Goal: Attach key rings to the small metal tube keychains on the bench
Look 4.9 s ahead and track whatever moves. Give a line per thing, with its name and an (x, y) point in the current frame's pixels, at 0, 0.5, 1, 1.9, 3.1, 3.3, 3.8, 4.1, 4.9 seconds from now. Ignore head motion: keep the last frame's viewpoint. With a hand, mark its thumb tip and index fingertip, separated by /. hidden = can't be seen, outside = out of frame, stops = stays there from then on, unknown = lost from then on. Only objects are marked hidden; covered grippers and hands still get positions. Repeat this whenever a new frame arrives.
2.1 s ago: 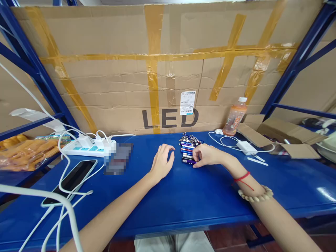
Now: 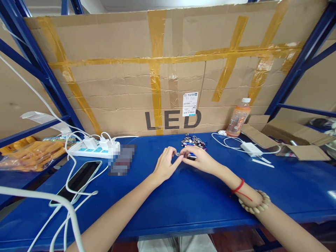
small blue metal tube keychain: (178, 154) (175, 148) (173, 153) (173, 155) (173, 153) (174, 154) stops
left hand: (181, 155)/(177, 157) (175, 150)/(177, 148) (178, 152)/(175, 154) (177, 155)/(176, 155) (177, 152)/(176, 153) (178, 155)/(177, 154) (177, 156)/(179, 155) stops
right hand: (181, 158)/(180, 157) (200, 139)/(196, 137) (193, 148)/(190, 143) (179, 159)/(177, 141) (178, 159)/(177, 160) (179, 153)/(179, 154) (177, 158)/(176, 157) (177, 157)/(177, 157) (180, 153)/(179, 141)

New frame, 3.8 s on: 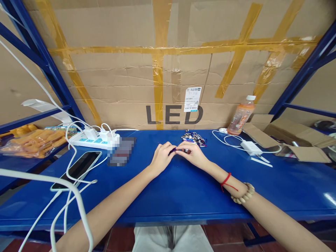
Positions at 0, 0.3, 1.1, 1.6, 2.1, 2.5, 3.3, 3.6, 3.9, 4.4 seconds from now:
left hand: (176, 151)/(177, 149) (176, 151)/(177, 150) (177, 149)/(178, 150) (174, 148)/(176, 149) (175, 149)/(177, 148) (165, 152)/(177, 150) (170, 149)/(170, 148) (170, 148)/(171, 148) stops
right hand: (176, 152)/(175, 151) (176, 151)/(176, 151) (179, 148)/(179, 136) (177, 146)/(171, 141) (178, 151)/(175, 147) (179, 152)/(176, 151) (175, 150)/(176, 151) (174, 146)/(173, 147) stops

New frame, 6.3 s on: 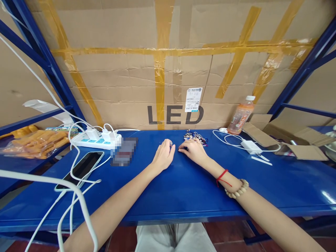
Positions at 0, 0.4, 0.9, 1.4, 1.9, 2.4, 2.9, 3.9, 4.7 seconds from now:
right hand: (179, 149)/(179, 150) (175, 146)/(174, 146) (175, 148)/(173, 147) (176, 148)/(174, 142) (182, 147)/(185, 131) (180, 145)/(182, 132) (180, 146)/(178, 133) (185, 144)/(178, 135) (188, 144)/(179, 136)

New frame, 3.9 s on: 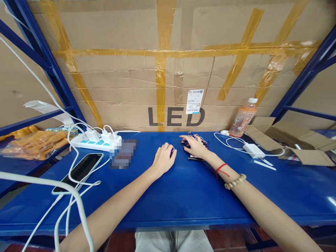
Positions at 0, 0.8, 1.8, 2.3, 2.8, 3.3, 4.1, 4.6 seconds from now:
right hand: (186, 147)/(179, 137) (188, 146)/(179, 139) (186, 145)/(178, 139) (182, 149)/(174, 141) (182, 150)/(176, 144) (178, 145)/(177, 139) (199, 132)/(195, 130) (202, 140)/(199, 140)

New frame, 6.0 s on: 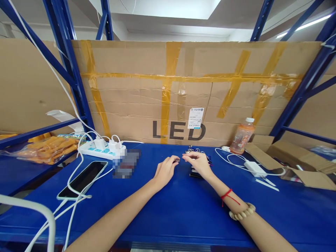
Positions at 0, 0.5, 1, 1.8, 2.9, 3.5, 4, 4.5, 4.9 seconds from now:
small metal key ring: (183, 155) (181, 158) (181, 159) (181, 163) stops
left hand: (177, 161)/(180, 161) (180, 163)/(181, 159) (180, 164)/(182, 160) (179, 165)/(177, 167) (179, 163)/(182, 162) (180, 163)/(184, 161) (181, 165)/(183, 167) (180, 165)/(181, 165) (180, 165)/(181, 163)
right hand: (182, 156)/(182, 156) (181, 158)/(182, 159) (180, 160)/(182, 159) (181, 165)/(180, 165) (180, 162)/(182, 164) (182, 164)/(182, 163) (182, 167)/(184, 166) (181, 166)/(182, 166) (181, 165)/(182, 164)

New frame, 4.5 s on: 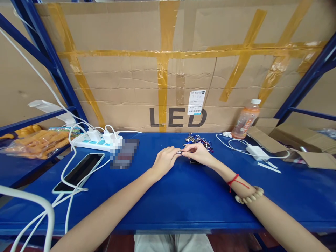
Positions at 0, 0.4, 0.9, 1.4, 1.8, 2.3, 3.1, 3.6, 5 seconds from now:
right hand: (181, 154)/(182, 154) (180, 153)/(181, 152) (180, 151)/(183, 152) (180, 151)/(182, 153) (180, 149)/(181, 146) (183, 153)/(183, 155) (181, 153)/(184, 156) (181, 152)/(181, 152) (181, 149)/(181, 149)

